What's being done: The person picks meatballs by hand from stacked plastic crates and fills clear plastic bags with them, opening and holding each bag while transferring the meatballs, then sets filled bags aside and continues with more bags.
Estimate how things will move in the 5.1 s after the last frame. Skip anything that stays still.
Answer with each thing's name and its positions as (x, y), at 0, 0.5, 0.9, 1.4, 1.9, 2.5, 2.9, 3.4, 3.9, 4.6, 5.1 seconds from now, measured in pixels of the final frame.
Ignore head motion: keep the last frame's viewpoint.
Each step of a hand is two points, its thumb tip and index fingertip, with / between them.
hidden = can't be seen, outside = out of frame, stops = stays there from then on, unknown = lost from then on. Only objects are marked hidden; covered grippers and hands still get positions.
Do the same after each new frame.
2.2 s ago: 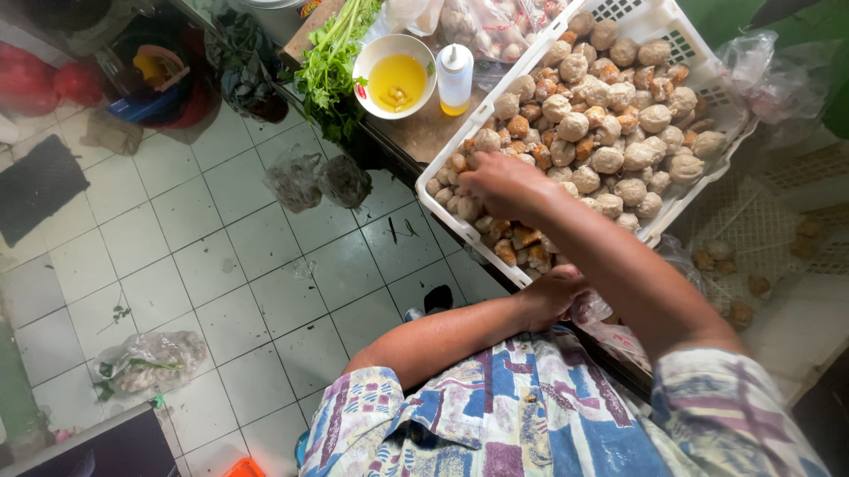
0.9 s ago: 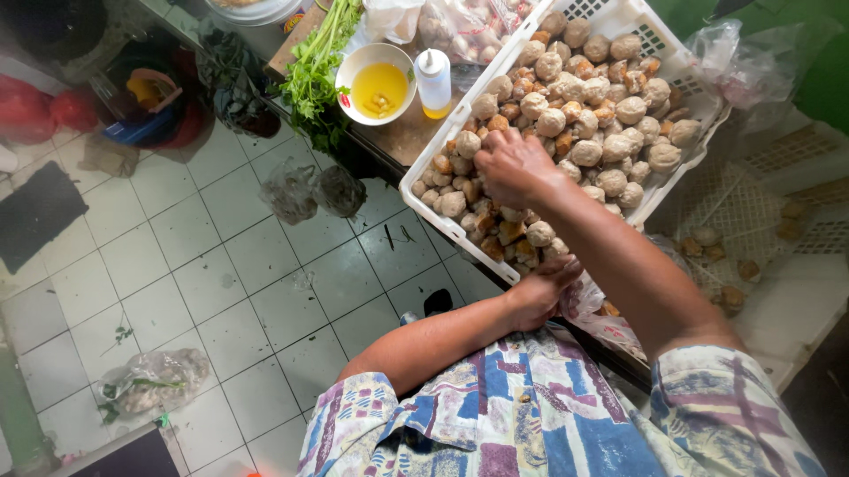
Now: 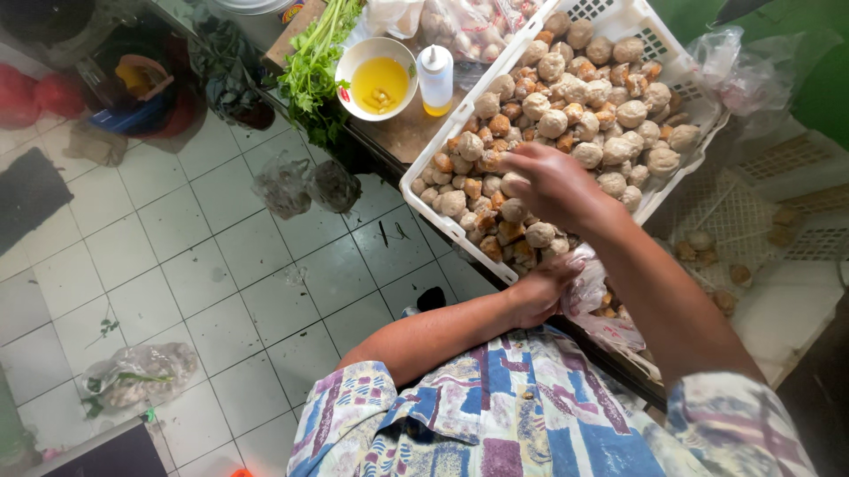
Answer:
clear plastic bag of brown meatballs: (597, 299) (621, 300) (619, 302) (597, 302) (628, 300) (631, 302) (710, 240) (681, 225) (694, 229) (690, 230) (687, 229)
left hand: (579, 265)/(594, 262) (576, 258)/(592, 255) (582, 259)/(593, 258) (577, 264)/(581, 280) (586, 260)/(610, 253) (617, 278)/(636, 270) (677, 197)/(696, 192) (620, 205)/(632, 203) (628, 209)/(641, 209) (619, 213)/(630, 209) (621, 216)/(631, 210)
right hand: (510, 182)/(498, 165) (584, 258)/(586, 252) (578, 226)/(583, 213) (451, 178)/(445, 168) (645, 279)/(637, 258) (665, 303)/(657, 299) (791, 260)/(778, 254) (640, 288)/(640, 284) (642, 315)/(644, 302) (593, 290)/(591, 271) (673, 279)/(683, 265)

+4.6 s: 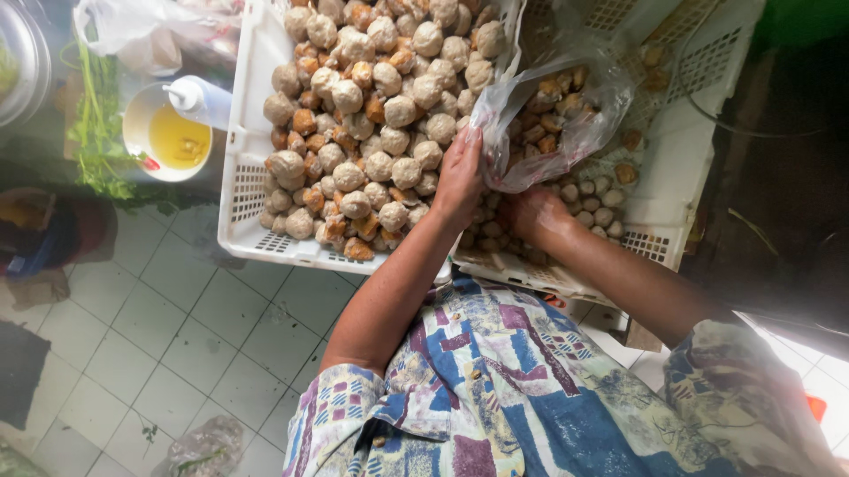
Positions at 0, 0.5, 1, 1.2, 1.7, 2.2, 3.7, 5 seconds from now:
clear plastic bag of brown meatballs: (554, 117) (552, 116) (555, 112) (557, 114) (586, 92) (570, 110) (590, 102) (549, 133)
left hand: (479, 134)/(492, 122) (483, 135)/(494, 122) (483, 130)/(497, 114) (488, 128)/(499, 113) (542, 162)/(538, 142) (553, 174)/(560, 154) (513, 150)/(513, 140) (498, 150)/(509, 130)
right hand: (512, 210)/(502, 191) (556, 177)/(562, 156) (516, 234)/(505, 220) (538, 235)/(529, 212) (454, 150)/(450, 126) (370, 213)/(370, 209) (401, 87)/(398, 63) (554, 131)/(557, 100)

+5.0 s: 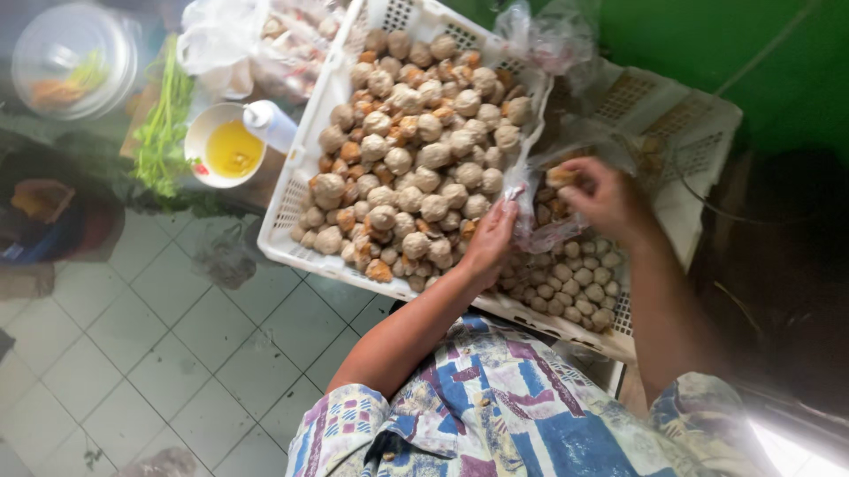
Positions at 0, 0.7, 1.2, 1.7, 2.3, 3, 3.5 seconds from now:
clear plastic bag of brown meatballs: (560, 199) (574, 181) (573, 210) (593, 194) (589, 265) (632, 282) (596, 262)
left hand: (514, 207)/(524, 191) (553, 147)/(561, 149) (551, 223)/(571, 223) (593, 73)/(586, 84) (570, 177)/(572, 184) (579, 280)/(592, 283) (539, 262)/(550, 266)
right hand: (565, 197)/(570, 172) (632, 198)/(634, 200) (570, 220)/(601, 190) (702, 163)/(680, 171) (675, 249)/(670, 254) (697, 220)/(680, 220) (567, 292)/(578, 264)

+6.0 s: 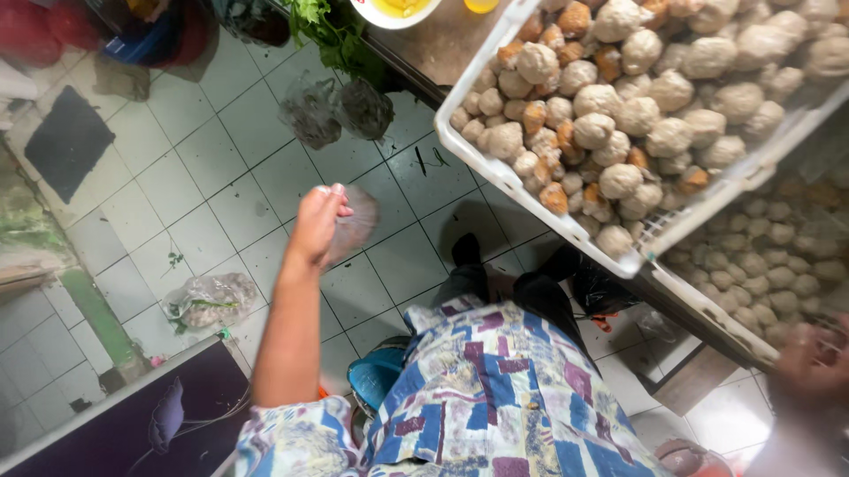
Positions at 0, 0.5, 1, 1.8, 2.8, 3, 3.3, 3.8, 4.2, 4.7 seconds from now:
clear plastic bag of brown meatballs: (350, 220) (453, 185) (460, 169) stops
pack of printed plastic bags: hidden hidden hidden hidden hidden hidden hidden hidden (596, 290) (568, 300)
left hand: (343, 189)/(348, 201) (438, 172)/(440, 182) (446, 175)/(450, 180) (517, 191)/(518, 175) (598, 192)/(606, 178) (603, 194)/(611, 180) (613, 217)/(622, 202) (593, 262)/(610, 245) (573, 289)/(602, 277) (582, 286)/(582, 281)

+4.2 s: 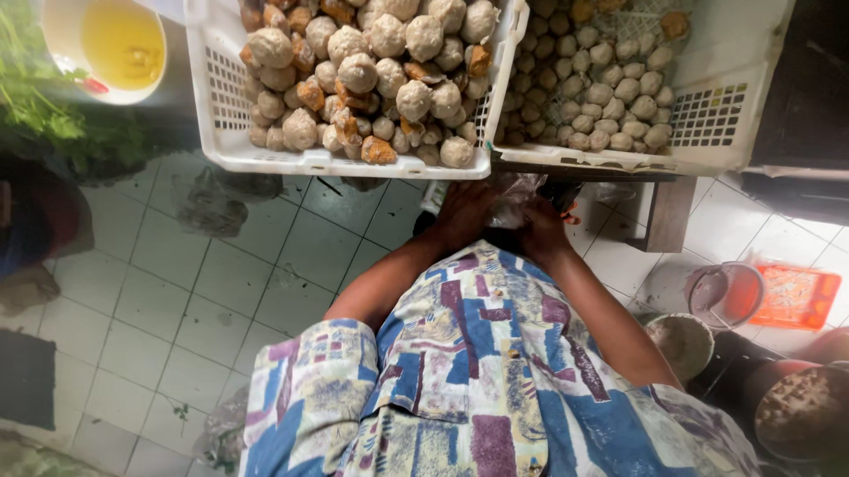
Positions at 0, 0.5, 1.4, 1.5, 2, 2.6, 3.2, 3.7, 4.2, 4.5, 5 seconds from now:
pack of printed plastic bags: (512, 199) (497, 223) (496, 145) (519, 133) (635, 57) (623, 10) outside (636, 5) (571, 105) (598, 106) (716, 90)
left hand: (491, 211)/(507, 185) (499, 203)/(498, 199) (333, 134)/(414, 87) (355, 157)/(420, 76) (654, 279)/(712, 236) (681, 85)/(706, 29) (633, 23)/(639, 1) (603, 63)/(614, 15) (586, 242)/(562, 223) (550, 239)/(524, 200) outside
right hand: (521, 203)/(519, 191) (501, 209)/(493, 206) (596, 189)/(590, 184) (625, 158)/(618, 163) (604, 132)/(619, 71) (611, 76)/(597, 58) (643, 19)/(644, 15) (603, 64)/(621, 45) (649, 127)/(661, 120) (728, 87)/(740, 81) (728, 26)/(741, 23)

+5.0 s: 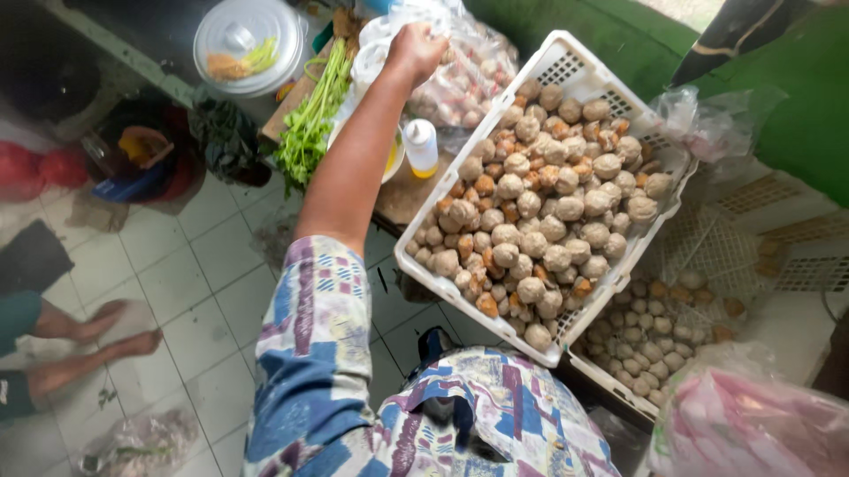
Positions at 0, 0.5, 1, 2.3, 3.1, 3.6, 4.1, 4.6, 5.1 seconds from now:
pack of printed plastic bags: (749, 424) (706, 448) (697, 473) (719, 459) (719, 425) (716, 416) (712, 407) (651, 333) (680, 357)
red-printed bag full of meatballs: (462, 73) (469, 77) (474, 65) hidden (409, 395) (451, 344) hidden hidden hidden
left hand: (454, 29)/(434, 28) outside/(476, 19) (490, 34)/outside (371, 171)/(373, 147) (404, 406)/(412, 406) (448, 315)/(450, 315) (394, 319)/(391, 315) (611, 323)/(607, 263) (654, 374)/(683, 359)
right hand: (767, 388)/(777, 390) (728, 415)/(738, 422) (711, 429)/(722, 437) (767, 440)/(781, 452) (781, 440)/(799, 452) unknown

